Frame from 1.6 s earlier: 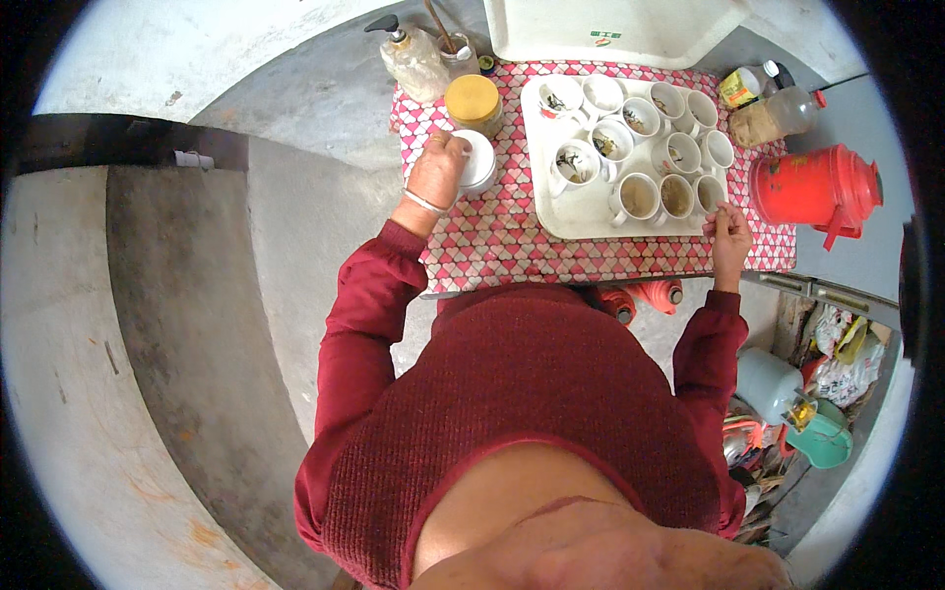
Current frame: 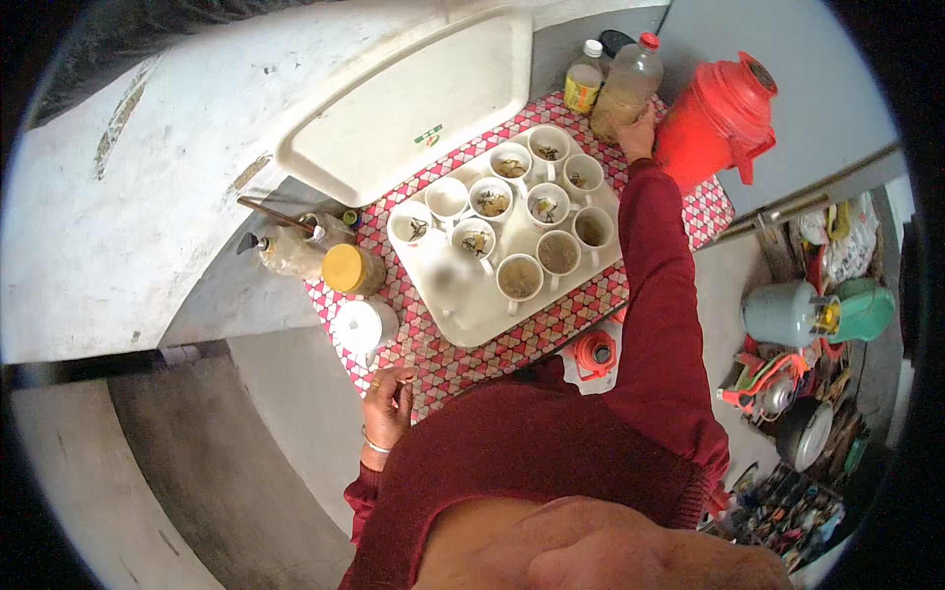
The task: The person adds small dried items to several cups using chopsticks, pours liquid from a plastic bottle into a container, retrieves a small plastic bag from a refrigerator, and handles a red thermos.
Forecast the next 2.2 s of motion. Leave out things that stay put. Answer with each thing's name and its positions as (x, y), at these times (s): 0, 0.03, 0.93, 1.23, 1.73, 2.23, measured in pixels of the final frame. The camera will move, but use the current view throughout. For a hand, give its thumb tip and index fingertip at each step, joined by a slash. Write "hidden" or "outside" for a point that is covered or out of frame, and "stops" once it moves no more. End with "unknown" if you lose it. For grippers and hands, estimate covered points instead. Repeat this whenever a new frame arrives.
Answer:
large clear plastic bottle: (626, 90) (624, 91) (661, 131) (570, 291) (505, 407) (505, 344)
red bottle cap: (650, 40) (647, 41) (707, 16) (520, 177) (370, 443) hidden
left hand: (406, 384)/(410, 370) (408, 384)/(412, 371) (427, 383)/(434, 372) (434, 386)/(441, 369) (445, 393)/(443, 367) (422, 365)/(426, 374)
right hand: (606, 114)/(648, 98) (604, 114)/(646, 95) (665, 153)/(673, 128) (607, 316)/(597, 259) (579, 409)/(532, 347) (569, 353)/(552, 281)

